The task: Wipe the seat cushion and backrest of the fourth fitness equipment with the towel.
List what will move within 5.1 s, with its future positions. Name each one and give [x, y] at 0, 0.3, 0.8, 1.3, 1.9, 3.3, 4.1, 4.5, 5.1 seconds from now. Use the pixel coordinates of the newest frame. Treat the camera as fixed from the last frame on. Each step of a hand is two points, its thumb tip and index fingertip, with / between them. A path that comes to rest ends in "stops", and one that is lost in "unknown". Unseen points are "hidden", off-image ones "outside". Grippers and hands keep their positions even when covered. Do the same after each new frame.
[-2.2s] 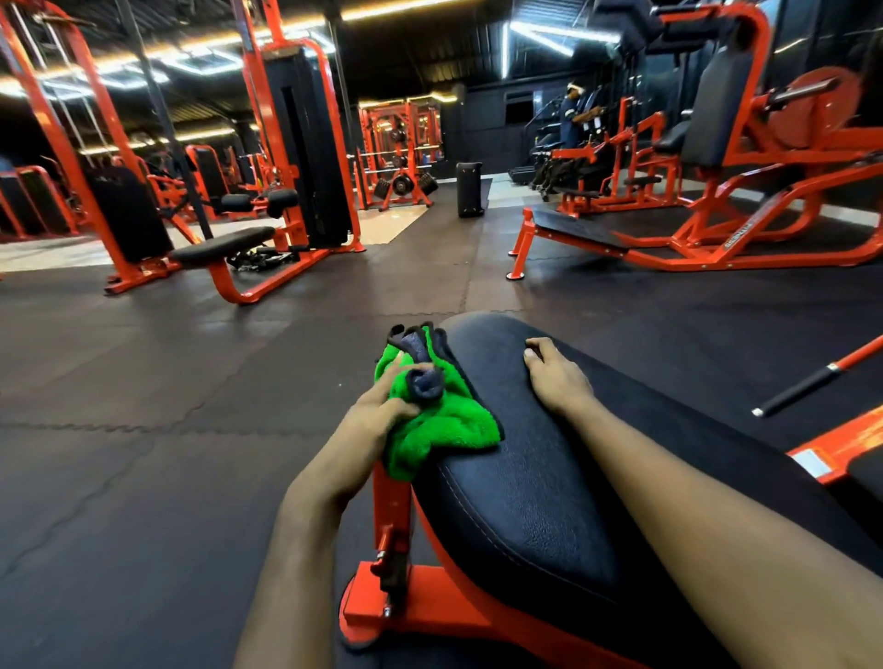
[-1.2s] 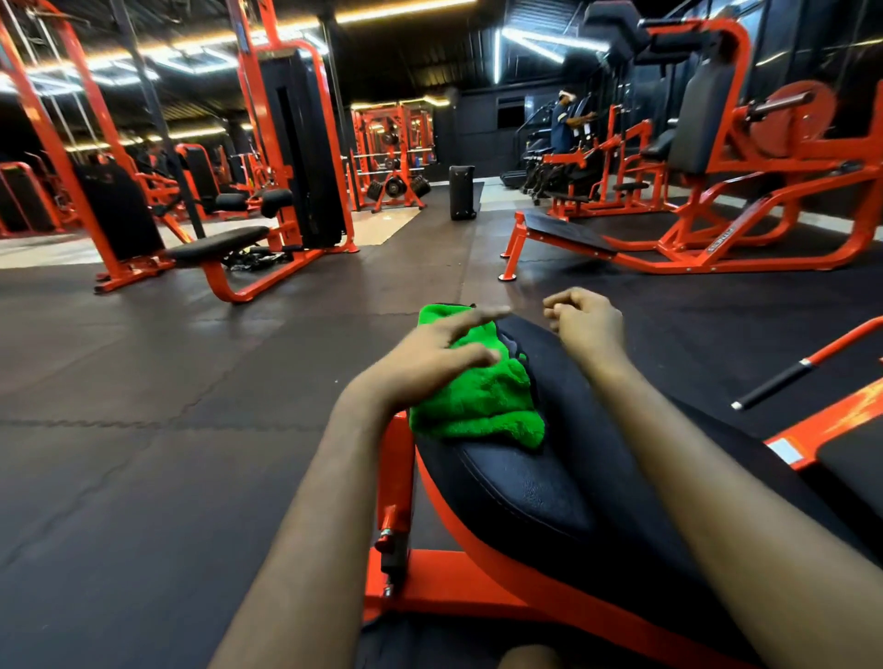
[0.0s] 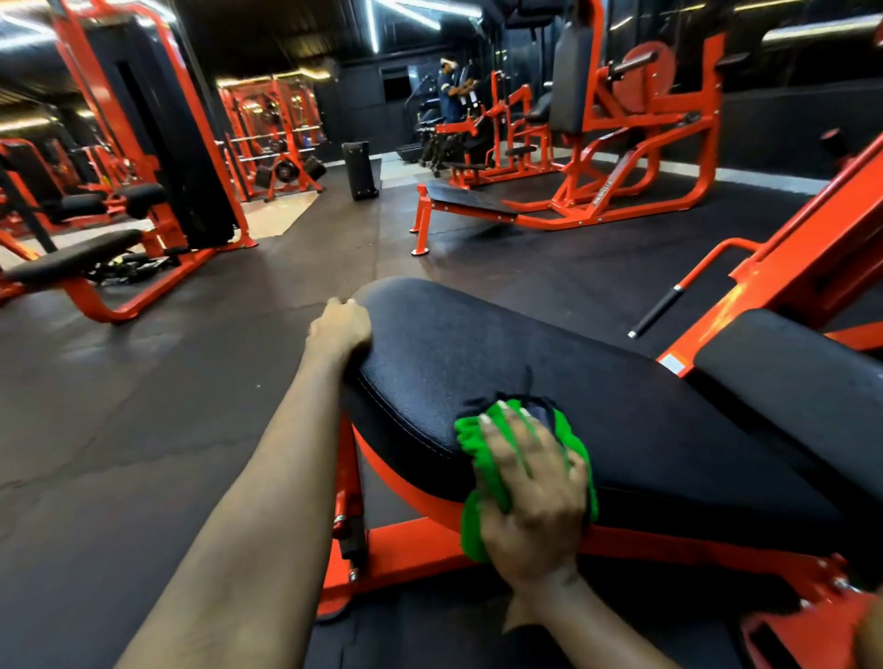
green towel with dark trim: [524, 462] [576, 462] [642, 485] [663, 483] [739, 491] [820, 525] [876, 437] [801, 429] outside
left hand: [346, 305]/[337, 310] [345, 306]/[335, 311] [353, 318]/[339, 314] [608, 429]/[591, 425] [683, 450]/[671, 447] [730, 416]/[708, 416] [873, 401]/[851, 365] [812, 369]/[777, 347] outside
right hand: [501, 463]/[498, 422] [552, 426]/[558, 413] [633, 453]/[635, 442] [655, 463]/[646, 443] [730, 468]/[723, 458] [812, 471]/[805, 486] outside outside outside

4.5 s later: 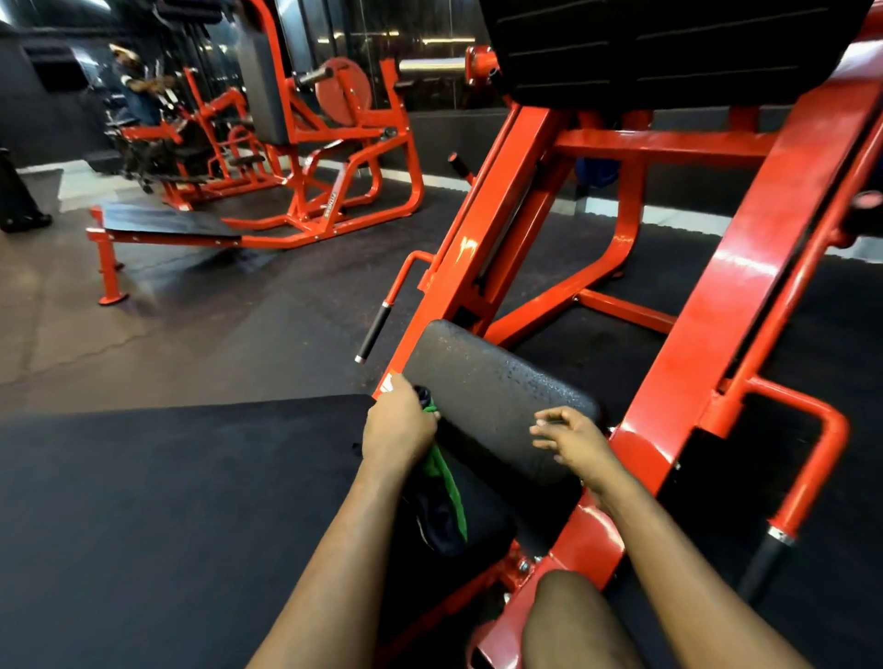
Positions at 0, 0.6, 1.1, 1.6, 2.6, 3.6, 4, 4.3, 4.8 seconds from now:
green towel with dark trim: [436, 476] [525, 405] [537, 401] [555, 379] [503, 366] [555, 403] [485, 353] [499, 360] [478, 351]
left hand: [434, 409]/[406, 392] [546, 368]/[525, 357] [581, 405]/[568, 373] [591, 392]/[565, 367] [522, 356]/[506, 341] [587, 407]/[560, 386] [503, 340]/[487, 328] [529, 358]/[509, 348] [494, 338]/[480, 329]
right hand: [536, 427]/[533, 421] [631, 383]/[639, 370] [643, 375]/[656, 352] stops

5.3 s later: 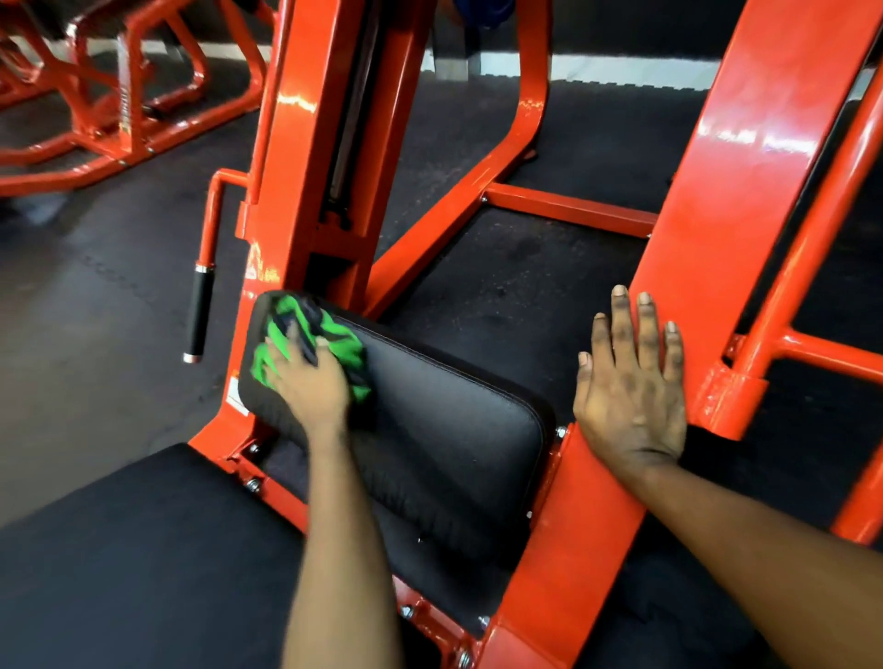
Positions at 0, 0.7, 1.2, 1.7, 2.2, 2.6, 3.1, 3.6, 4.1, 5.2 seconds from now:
green towel with dark trim: [310, 348] [292, 386] [258, 377] [431, 481] [468, 518] [440, 497] [443, 421] [451, 389] [456, 388] [363, 351]
left hand: [331, 351]/[304, 339] [301, 386]/[273, 382] [256, 371]/[239, 363] [452, 476]/[410, 453] [477, 501]/[424, 488] [455, 491]/[412, 479] [485, 414]/[464, 376] [467, 359]/[454, 353] [501, 399]/[491, 375] [363, 316]/[366, 314]
right hand: [595, 355]/[617, 312] [591, 359]/[611, 320] [591, 359]/[610, 322] [592, 361]/[611, 324] [593, 361]/[609, 325] [591, 360]/[610, 323] [594, 357]/[613, 319] [595, 356]/[614, 318] [600, 360]/[616, 329] [450, 344]/[462, 376]

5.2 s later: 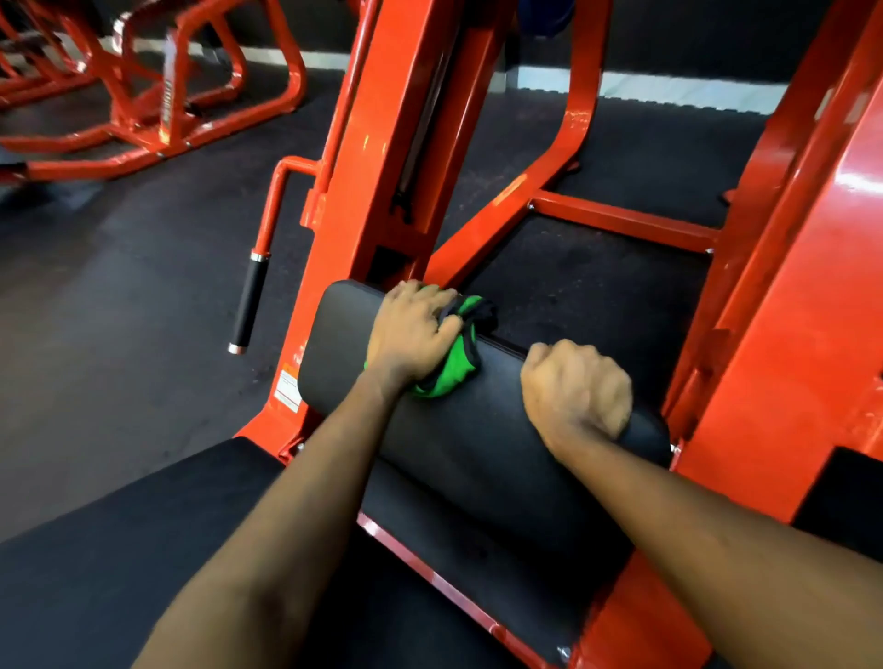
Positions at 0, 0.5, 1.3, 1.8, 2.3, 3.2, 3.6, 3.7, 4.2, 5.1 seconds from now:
green towel with dark trim: [444, 348] [422, 337] [341, 305] [332, 319] [322, 333] hidden hidden hidden [440, 481] [508, 554]
left hand: [450, 310]/[446, 309] [463, 320]/[457, 311] [332, 274]/[333, 293] unknown
right hand: [554, 344]/[559, 380] [541, 351]/[547, 379] [541, 350]/[548, 378] [540, 348]/[547, 377] [539, 345]/[546, 374] [539, 348]/[547, 375] [539, 348]/[546, 375] [538, 347]/[546, 374] [538, 347]/[547, 371] [530, 346]/[538, 358]

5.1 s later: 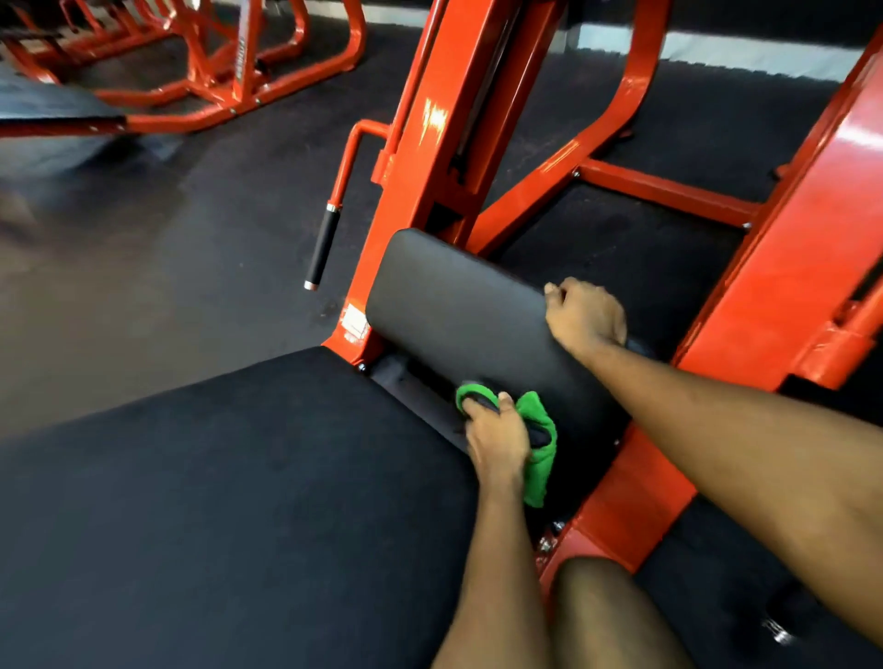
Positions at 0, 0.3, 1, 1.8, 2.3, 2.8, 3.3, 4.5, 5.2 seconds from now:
green towel with dark trim: [521, 437] [527, 371] [598, 368] [591, 480] [539, 419] [595, 451] [574, 433] [520, 574] hidden
left hand: [502, 395]/[484, 406] [525, 320]/[518, 310] [486, 368]/[493, 309] [427, 384]/[445, 367] [415, 419]/[414, 402] [414, 420]/[414, 405] [415, 422]/[416, 404] [401, 644]/[392, 584] unknown
right hand: [553, 286]/[560, 298] [594, 306]/[586, 303] [557, 316]/[586, 298] [578, 428]/[607, 402] [487, 421]/[452, 401] [568, 475]/[531, 457] [584, 413]/[647, 398] [556, 528]/[665, 394] unknown

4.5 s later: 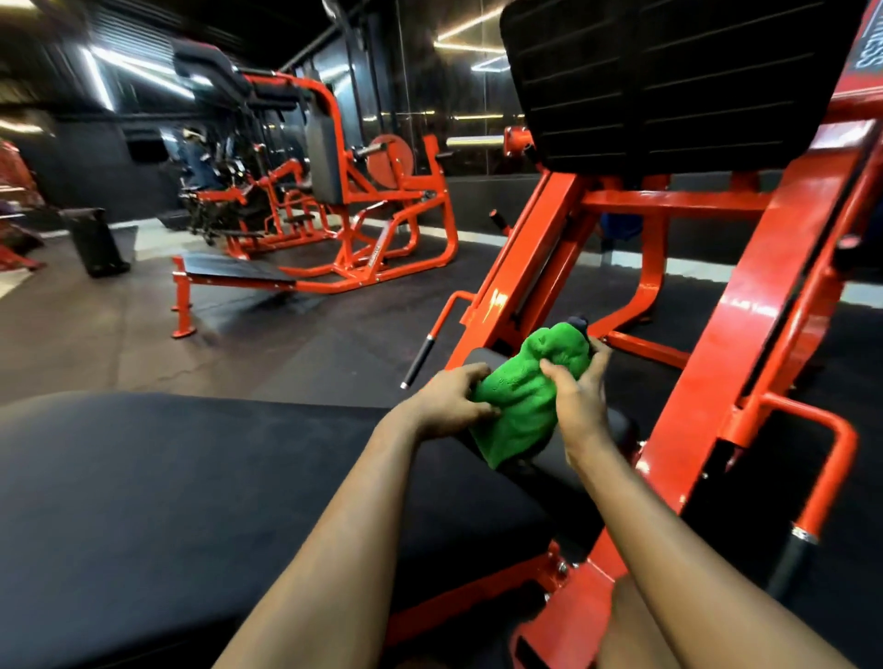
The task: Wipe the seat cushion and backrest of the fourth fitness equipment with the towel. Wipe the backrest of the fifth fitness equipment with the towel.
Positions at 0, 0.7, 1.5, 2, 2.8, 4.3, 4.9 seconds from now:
green towel with dark trim: [527, 393] [440, 257] outside outside outside hidden hidden
left hand: [487, 412]/[486, 396] [432, 230]/[418, 215] outside outside outside unknown
right hand: [537, 368]/[571, 342] [481, 297]/[502, 253] outside outside outside unknown

